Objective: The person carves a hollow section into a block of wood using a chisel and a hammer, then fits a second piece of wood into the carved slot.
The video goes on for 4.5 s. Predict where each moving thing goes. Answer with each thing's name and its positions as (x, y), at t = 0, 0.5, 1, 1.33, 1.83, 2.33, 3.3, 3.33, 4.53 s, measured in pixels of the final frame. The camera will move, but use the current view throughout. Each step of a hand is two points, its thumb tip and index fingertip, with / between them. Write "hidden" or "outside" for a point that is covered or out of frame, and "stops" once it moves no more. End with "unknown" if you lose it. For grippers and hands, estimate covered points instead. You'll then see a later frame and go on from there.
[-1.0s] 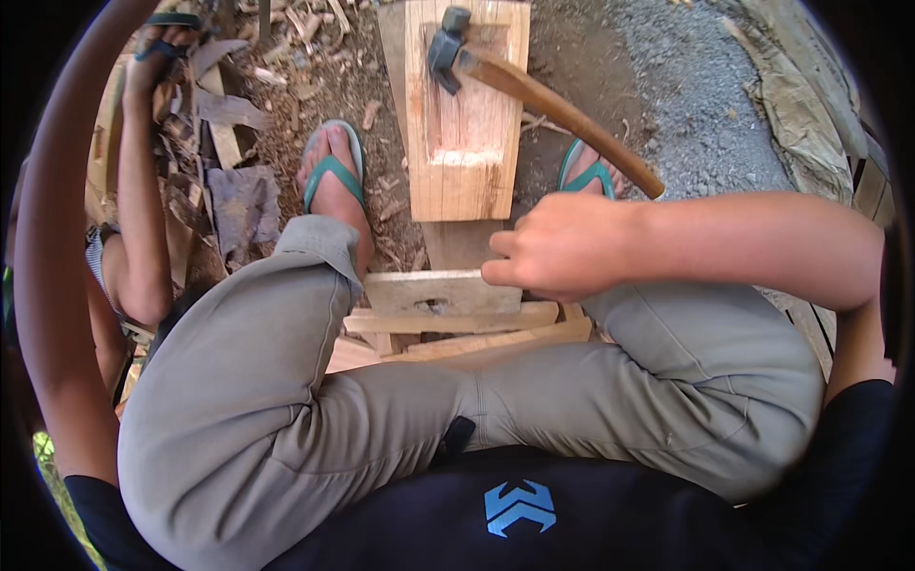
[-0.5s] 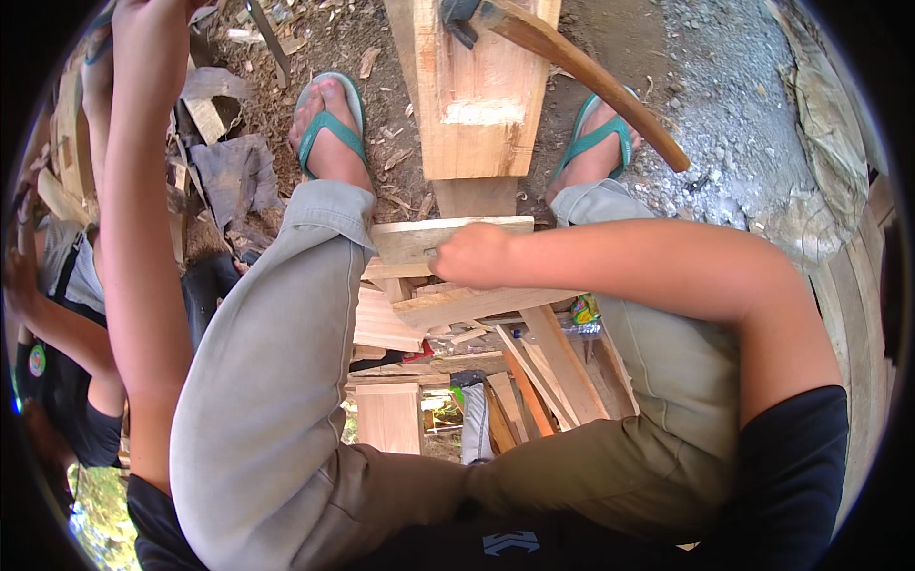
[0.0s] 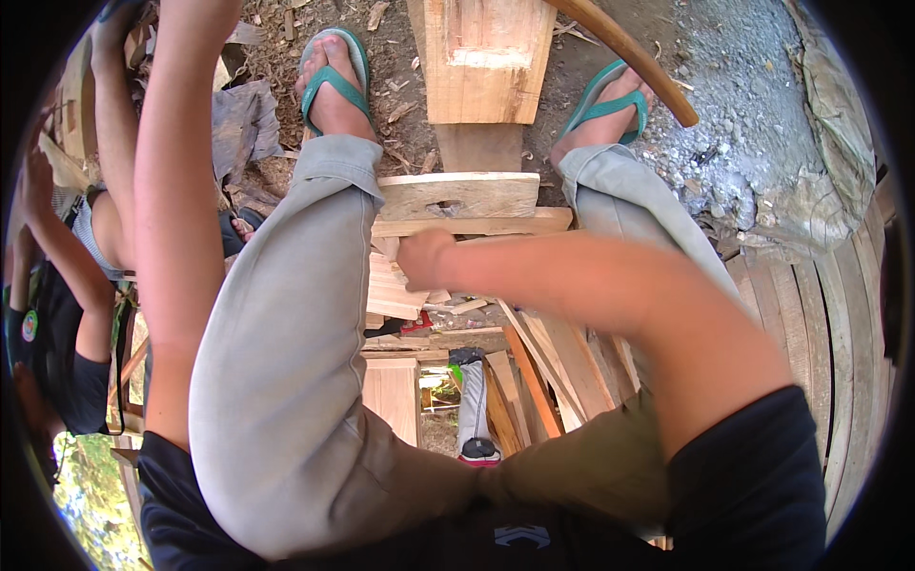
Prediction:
small wooden offcut block: hidden (456, 266) (456, 266) (456, 266) (456, 266) (418, 252) (387, 240) (387, 244) (392, 278)
right hand: (421, 271)/(420, 257) (454, 291)/(440, 281) (451, 299)/(446, 296) (446, 276)/(439, 275) (463, 278)/(454, 275) (416, 295)/(412, 280) (382, 279)/(370, 249) (381, 284)/(368, 255) (404, 308)/(395, 279)

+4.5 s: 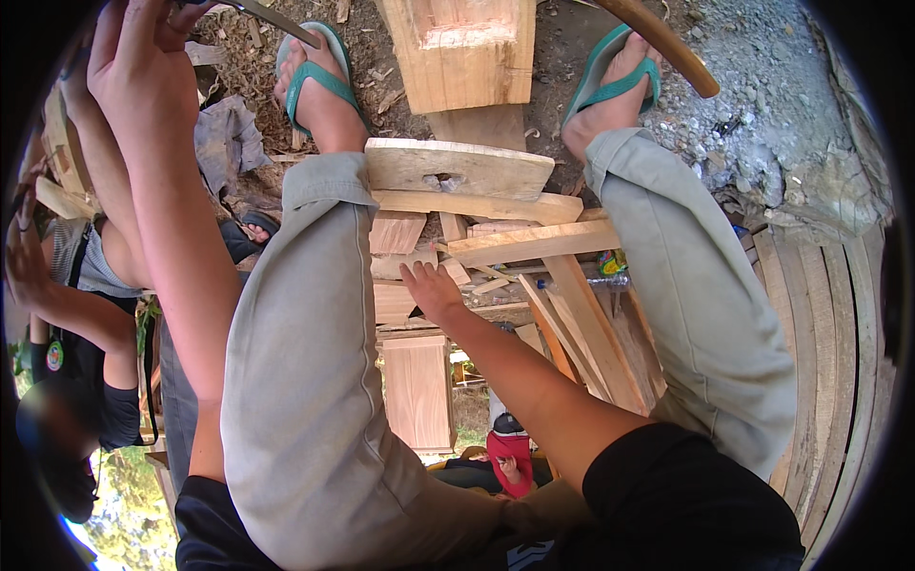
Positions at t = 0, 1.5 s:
long pale wooden batten: (532, 243) (551, 277)
right hand: (421, 295)/(410, 267) (530, 290)/(510, 273)

